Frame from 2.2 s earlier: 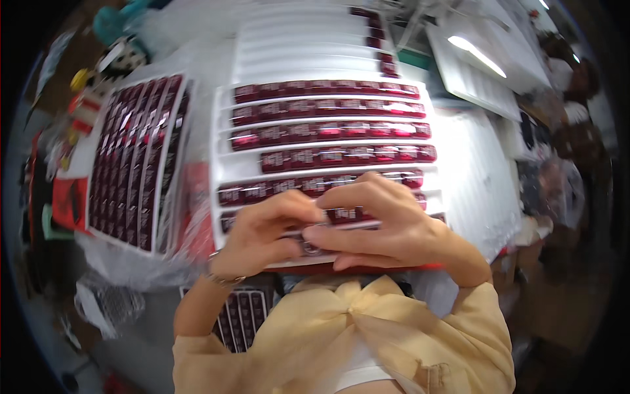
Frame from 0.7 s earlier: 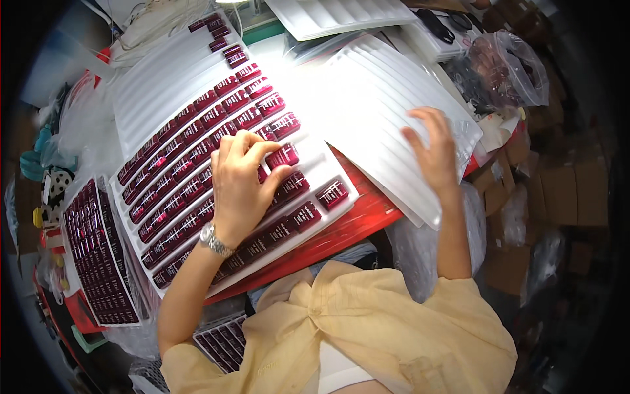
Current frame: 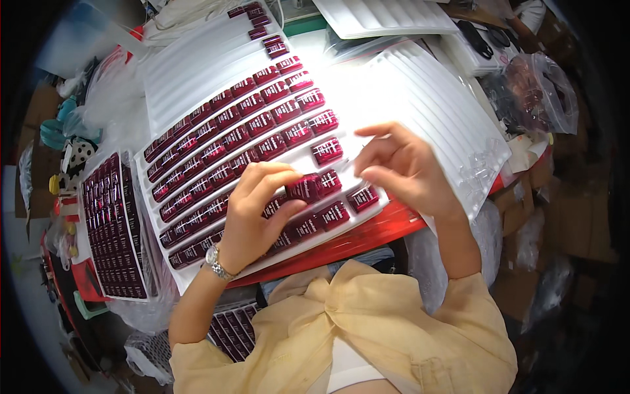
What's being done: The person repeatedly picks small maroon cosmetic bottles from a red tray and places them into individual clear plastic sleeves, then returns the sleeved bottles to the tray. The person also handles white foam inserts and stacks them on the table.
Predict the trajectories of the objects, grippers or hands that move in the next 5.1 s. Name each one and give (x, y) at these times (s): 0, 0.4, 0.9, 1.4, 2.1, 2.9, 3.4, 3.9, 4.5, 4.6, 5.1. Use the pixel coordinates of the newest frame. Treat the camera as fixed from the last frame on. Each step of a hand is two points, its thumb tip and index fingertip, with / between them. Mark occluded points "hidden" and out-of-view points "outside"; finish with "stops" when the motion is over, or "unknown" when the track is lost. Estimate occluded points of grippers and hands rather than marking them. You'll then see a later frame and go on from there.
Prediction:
maroon cosmetic bottle: (303, 188) (298, 171) (307, 160) stops
maroon cosmetic bottle: hidden hidden (265, 181) (305, 224) (283, 172) stops
maroon cosmetic bottle: (239, 195) (239, 195) (239, 195) (239, 195) (253, 195) (256, 187) stops
maroon cosmetic bottle: (217, 208) (217, 208) (217, 208) (217, 208) (220, 207) (223, 206) (224, 199) (218, 205) (230, 200) stops
maroon cosmetic bottle: (196, 220) (196, 220) (196, 220) (196, 220) hidden hidden hidden hidden (219, 217) (224, 211) (220, 208)
clear plastic sleeve: hidden hidden hidden hidden hidden hidden hidden hidden (254, 187) (242, 185) (227, 201)
left hand: (300, 200)/(298, 174) (296, 189)/(292, 166) (262, 194)/(253, 170) (301, 235)/(292, 209) (257, 209)/(245, 188) (246, 201)/(235, 180) (227, 211)/(215, 191) (227, 214)/(213, 197) (224, 229)/(207, 210) (233, 226)/(212, 207) (231, 213)/(210, 200)
right hand: (368, 173)/(361, 134) (368, 155)/(389, 128) (465, 138)/(469, 122) (309, 208)/(319, 152) (408, 144)/(406, 121) (462, 185)/(473, 170) (383, 129)/(377, 114) (280, 140)/(272, 138) (243, 158)/(239, 154) (230, 160)/(225, 157) (239, 213)/(196, 193)

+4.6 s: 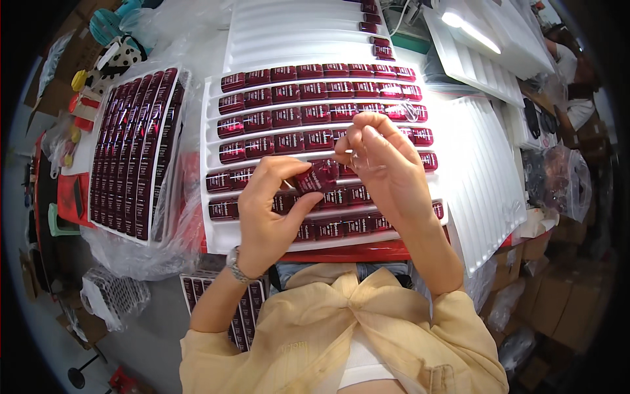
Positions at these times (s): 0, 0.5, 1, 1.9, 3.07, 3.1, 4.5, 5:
maroon cosmetic bottle: (317, 176) (317, 172) (295, 171) stops
maroon cosmetic bottle: (241, 178) (241, 178) (249, 177) (264, 176) hidden hidden (270, 175) (270, 175)
maroon cosmetic bottle: (219, 181) (219, 181) (219, 181) hidden (281, 207) (264, 201) (237, 178) (237, 178)
maroon cosmetic bottle: (410, 188) (410, 188) (410, 188) (410, 188) (410, 188) (410, 188) (421, 187) (425, 187)
maroon cosmetic bottle: (386, 191) (386, 191) (386, 191) hidden hidden hidden hidden (410, 202)
clear plastic sleeve: (362, 160) (329, 168) hidden hidden hidden hidden hidden hidden
clear plastic sleeve: (409, 111) (409, 111) (404, 106) (369, 159) hidden hidden hidden hidden
left hand: (319, 195)/(307, 167) (318, 181)/(307, 159) (287, 187)/(289, 157) (252, 191)/(250, 163) (283, 226)/(272, 196) (260, 214)/(251, 187) (408, 198)/(415, 178) (404, 213)/(402, 190)
right hand: (364, 132)/(354, 126) (337, 184)/(307, 145) (407, 104)/(408, 88) (371, 139)/(370, 139) (311, 274)/(310, 169) (369, 230)/(382, 151) (455, 156)/(449, 155) (413, 210)/(428, 177)

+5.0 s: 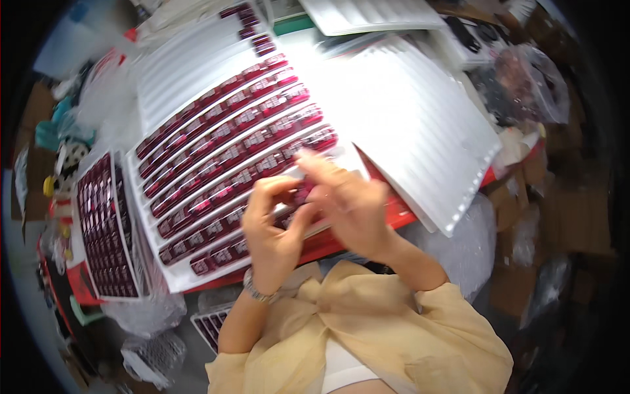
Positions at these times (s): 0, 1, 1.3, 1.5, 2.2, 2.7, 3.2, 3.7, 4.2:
maroon cosmetic bottle: (303, 192) (301, 179) stops
maroon cosmetic bottle: hidden (260, 200) (291, 209) (263, 201) (273, 195) (280, 192) stops
maroon cosmetic bottle: hidden hidden hidden hidden (257, 237) (256, 205) stops
maroon cosmetic bottle: (215, 230) (215, 230) (215, 230) (215, 230) (215, 230) (218, 227) (265, 254) hidden hidden
white grooved tray insert: (418, 128) (418, 128) (418, 128) (418, 128) (418, 128) (418, 128) (418, 128) (417, 120) (537, 277)
left hand: (308, 204)/(291, 184) (265, 214)/(254, 192) (296, 223)/(276, 201) (272, 214)/(261, 194) (277, 233)/(253, 217) (237, 231)/(217, 205) (278, 265)/(248, 244) (235, 226)/(225, 208) (224, 201)/(212, 189)
right hand: (303, 202)/(301, 161) (463, 119)/(459, 113) (314, 213)/(300, 191) (381, 139)/(363, 135) (256, 240)/(247, 189) (476, 184)/(477, 177) (273, 244)/(261, 222) (459, 177)/(464, 183) (509, 326)/(512, 327)

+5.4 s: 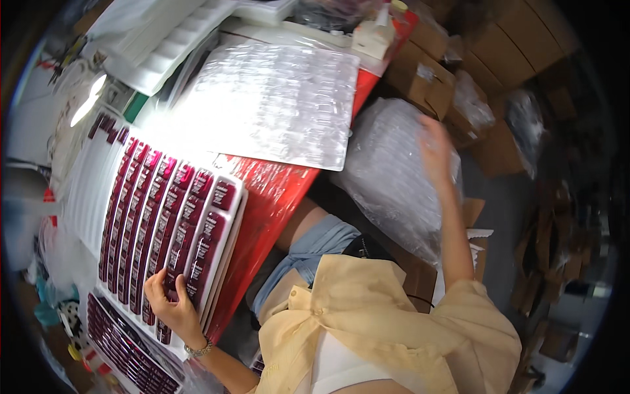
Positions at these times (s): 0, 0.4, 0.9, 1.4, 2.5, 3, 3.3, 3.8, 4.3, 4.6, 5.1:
maroon cosmetic bottle: (162, 327) (162, 327) (162, 327) (162, 327) (177, 342) (168, 318) stops
maroon cosmetic bottle: (162, 338) (162, 338) (162, 338) (162, 338) (162, 338) (163, 337) (163, 337) (173, 320) (164, 338) (169, 330) (165, 331)
clear plastic sleeve: hidden hidden (347, 95) (165, 306) hidden hidden hidden hidden hidden hidden hidden
left hand: (176, 279)/(164, 273) (183, 282)/(168, 274) (181, 307)/(164, 301) (184, 311)/(167, 304) (191, 341)/(180, 315) (183, 322)/(164, 315) (181, 331)/(161, 323) (195, 315)/(165, 315) (178, 335)/(158, 334) (178, 332)/(162, 325) (230, 228)/(211, 216)
right hand: (423, 135)/(426, 121) (332, 123)/(348, 118) (332, 94)/(338, 91) (178, 307)/(167, 307) (161, 341)/(151, 340) (224, 118)/(222, 109) (240, 114)/(236, 106) (169, 213)/(154, 206) (196, 232)/(168, 218) (258, 113)/(255, 100) (259, 138)/(256, 129)

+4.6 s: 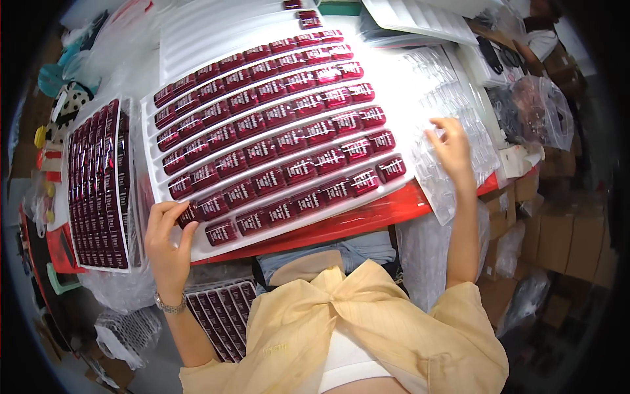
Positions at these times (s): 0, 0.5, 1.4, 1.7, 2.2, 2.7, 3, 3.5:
maroon cosmetic bottle: (364, 181) hidden hidden (349, 187) (361, 192) (370, 178) stops
maroon cosmetic bottle: (337, 191) hidden hidden hidden hidden (323, 195) (345, 218) (344, 186)
clear plastic sleeve: hidden hidden hidden (392, 119) (374, 189) hidden hidden hidden
clear plastic sleeve: hidden hidden hidden hidden hidden (424, 129) (358, 219) hidden
left hand: (193, 223)/(184, 203) (375, 196)/(376, 174) (375, 188)/(373, 166) (362, 197)/(356, 167) (360, 212)/(355, 185) (325, 209)/(318, 183) (342, 234)/(336, 204) (338, 203)/(332, 174)
right hand: (431, 131)/(436, 121) (414, 146)/(419, 139) (397, 161)/(394, 152) (391, 132)/(389, 125) (390, 192)/(396, 174) (416, 127)/(423, 122) (365, 224)/(366, 199) (413, 138)/(421, 133)

